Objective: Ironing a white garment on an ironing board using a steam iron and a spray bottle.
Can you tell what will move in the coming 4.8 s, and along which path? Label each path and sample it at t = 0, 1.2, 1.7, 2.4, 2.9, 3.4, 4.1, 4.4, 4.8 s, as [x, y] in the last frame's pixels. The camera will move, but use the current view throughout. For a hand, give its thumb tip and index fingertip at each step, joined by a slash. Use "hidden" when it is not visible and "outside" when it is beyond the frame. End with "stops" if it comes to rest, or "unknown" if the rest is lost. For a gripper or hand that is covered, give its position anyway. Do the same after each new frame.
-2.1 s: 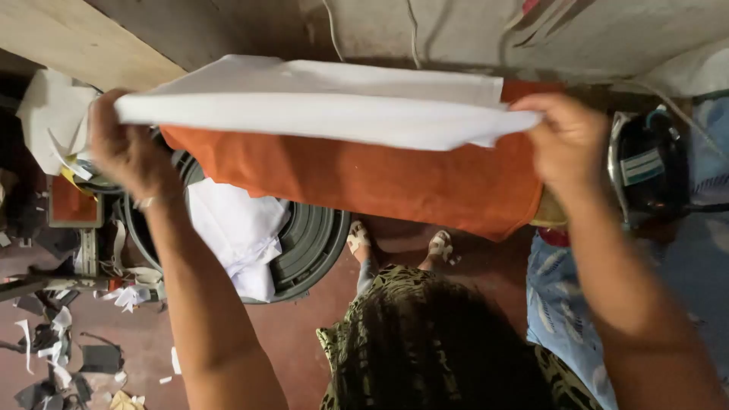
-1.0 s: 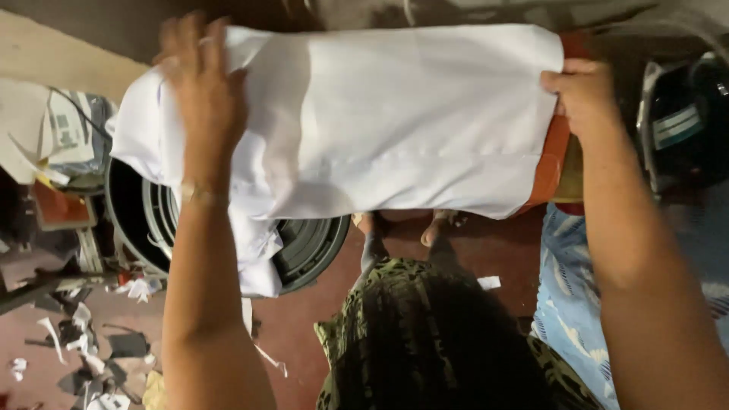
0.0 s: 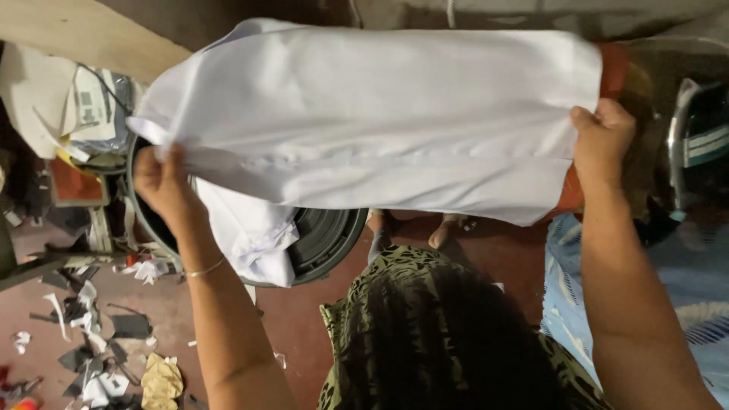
white garment: [376, 123] [380, 109] [398, 133] stops
black and silver iron with teal dial: [699, 148] [699, 148] [701, 143] [537, 165] [481, 162] [559, 174] [641, 178] [521, 171] [427, 148]
left hand: [176, 146]/[174, 165] [442, 184]/[441, 138] [496, 196]/[484, 153] [478, 183]/[451, 150] [424, 169]/[391, 140] [398, 171]/[359, 148] [399, 168]/[358, 146] [402, 169]/[363, 145] [403, 170]/[364, 146]
right hand: [576, 110]/[587, 127] [535, 189]/[559, 153] outside/[727, 125] [530, 166]/[559, 168] [462, 159]/[474, 152] [555, 169]/[548, 162] [649, 173]/[691, 184] [508, 169]/[544, 171] [403, 145]/[385, 100]

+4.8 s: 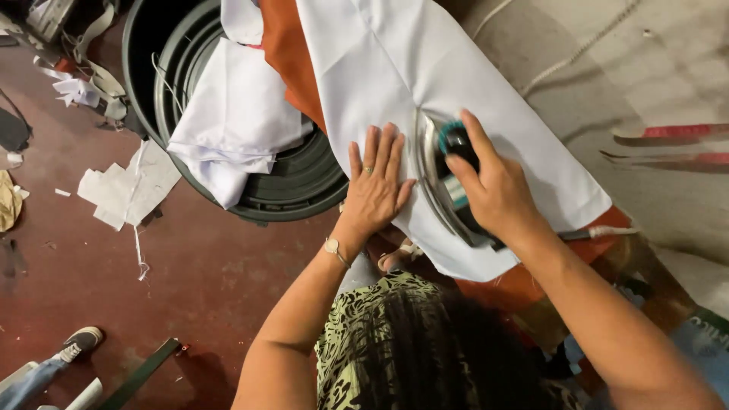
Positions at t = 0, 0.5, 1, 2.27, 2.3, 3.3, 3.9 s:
white garment: [421, 102] [421, 102] [417, 102] [404, 105] [402, 105] [387, 114] [427, 113]
black and silver iron with teal dial: [458, 177] [466, 175] [457, 172] [470, 187] [465, 178] [503, 238] [513, 237]
left hand: [417, 180]/[403, 136] [411, 177]/[401, 133] [319, 90]/[311, 81] [312, 105]/[250, 71] [310, 108]/[247, 74] [266, 112]/[224, 77] [406, 92]/[372, 49]
right hand: [452, 157]/[465, 110] [465, 171]/[475, 125] [451, 163]/[460, 117] [467, 177]/[479, 133] [461, 168]/[473, 123] [497, 236]/[511, 192] [510, 243]/[524, 200]

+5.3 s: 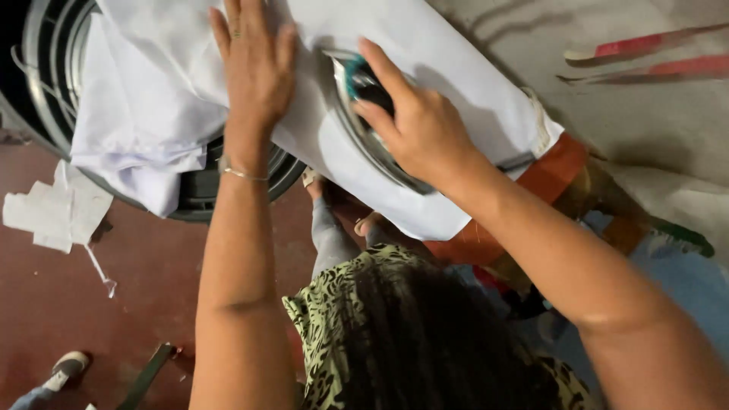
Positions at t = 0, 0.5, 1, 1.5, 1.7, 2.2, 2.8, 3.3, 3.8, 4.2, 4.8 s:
white garment: [319, 63] [319, 63] [319, 63] [319, 63] [319, 63] [349, 76] [333, 69] [325, 74] [335, 90] [318, 79] [326, 77]
black and silver iron with teal dial: [374, 116] [475, 213] [419, 151] [503, 184] [514, 172] [529, 179] [497, 213] [517, 150] [559, 199] [463, 213] [472, 136]
left hand: [292, 21]/outside [347, 62]/outside [339, 64]/outside [344, 61]/outside [349, 57]/outside [448, 138]/[414, 73] [435, 159]/[418, 102] [432, 161]/[414, 102] [445, 250]/[450, 191] [376, 180]/[377, 132] [331, 107]/[278, 50]
right hand: [360, 107]/[363, 42] [477, 217]/[486, 172] [389, 155]/[398, 97] [501, 176]/[522, 131] [524, 145]/[548, 105] [545, 148]/[570, 110] [499, 210]/[521, 167] [526, 112]/[550, 66] [568, 173]/[599, 130] [469, 207]/[487, 162] [483, 106]/[500, 53]

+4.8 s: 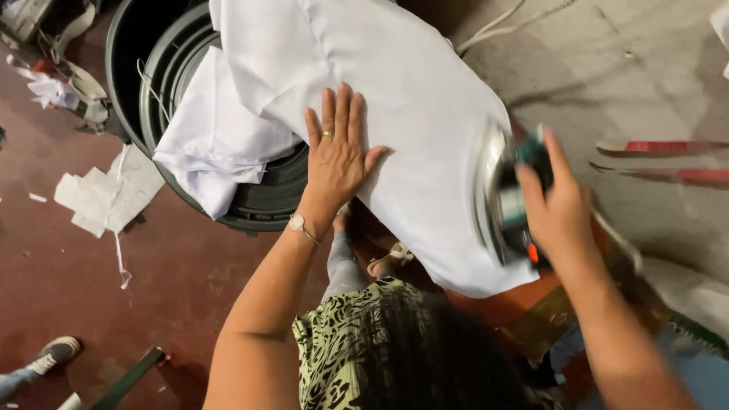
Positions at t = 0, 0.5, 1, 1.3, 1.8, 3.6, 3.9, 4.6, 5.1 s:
white garment: [387, 125] [387, 125] [377, 125] [416, 145] [442, 176] [460, 171] [456, 182] [459, 148] [427, 149]
black and silver iron with teal dial: [510, 196] [415, 140] [483, 170] [615, 257] [532, 270] [425, 180] [419, 193] [399, 184] [499, 275]
left hand: [390, 149]/[357, 96] [359, 144]/[332, 105] [421, 245]/[434, 207] [465, 283]/[484, 229] [415, 276]/[446, 241] [356, 60]/[320, 41] [325, 54]/[309, 45] [289, 26]/[282, 10] [262, 55]/[252, 31]
right hand: [524, 172]/[544, 132] [407, 121]/[415, 68] [483, 141]/[502, 97] [619, 228]/[647, 190] [533, 265]/[548, 217] [421, 163]/[437, 118] [410, 186]/[423, 139] [363, 206]/[359, 152] [514, 271]/[532, 227]

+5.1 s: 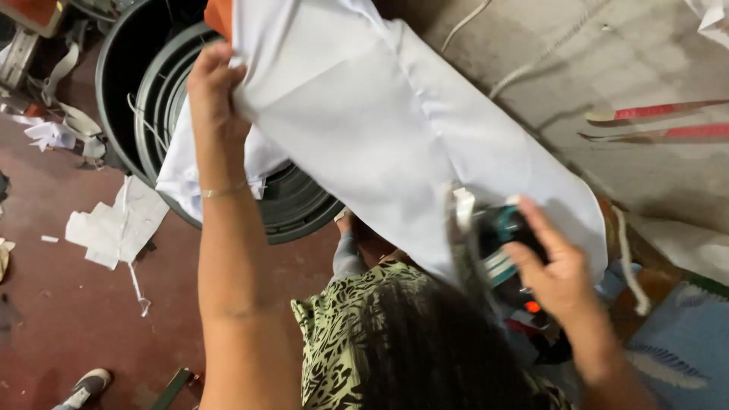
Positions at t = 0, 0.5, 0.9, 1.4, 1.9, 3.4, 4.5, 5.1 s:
white garment: [410, 142] [397, 146] [391, 137] [408, 129] [412, 126] [434, 102] [421, 147] [466, 182]
black and silver iron with teal dial: [498, 253] [495, 242] [450, 201] [453, 204] [457, 214] [377, 88] [468, 193] [512, 243]
left hand: [242, 74]/[230, 52] [224, 127]/[243, 127] [176, 122]/[163, 116] [270, 13]/outside [287, 12]/outside [350, 28]/outside [470, 173]/[468, 180] [381, 114]/[385, 67]
right hand: [512, 247]/[523, 203] [501, 252]/[505, 212] [446, 205]/[451, 160] [447, 212]/[455, 170] [459, 230]/[469, 188] [363, 83]/[371, 23] [596, 325]/[597, 327] [542, 253]/[547, 226]

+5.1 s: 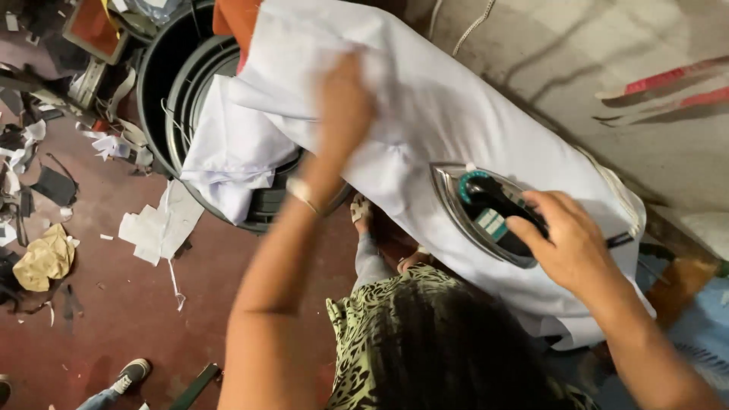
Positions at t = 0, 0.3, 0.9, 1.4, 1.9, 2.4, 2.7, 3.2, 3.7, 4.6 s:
white garment: [439, 154] [436, 148] [431, 132] [423, 123] [423, 144] [413, 133] [417, 139] [420, 138] [416, 134] [413, 128]
black and silver iron with teal dial: [487, 214] [478, 203] [451, 191] [493, 227] [474, 213] [472, 175] [428, 115] [511, 216] [462, 184] [448, 187]
left hand: [361, 97]/[361, 52] [265, 52]/[254, 41] outside [264, 57]/[255, 40] [256, 66]/[240, 54] [256, 68]/[245, 63] [255, 58]/[239, 56] [255, 54]/[223, 47] stops
right hand: [515, 220]/[525, 195] [478, 202]/[484, 213] [445, 197]/[476, 210] [498, 235]/[510, 246] [471, 222]/[499, 237] [472, 167]/[481, 177] [419, 96]/[446, 121] [510, 229]/[534, 232] [461, 192]/[478, 195] [450, 193]/[466, 198]

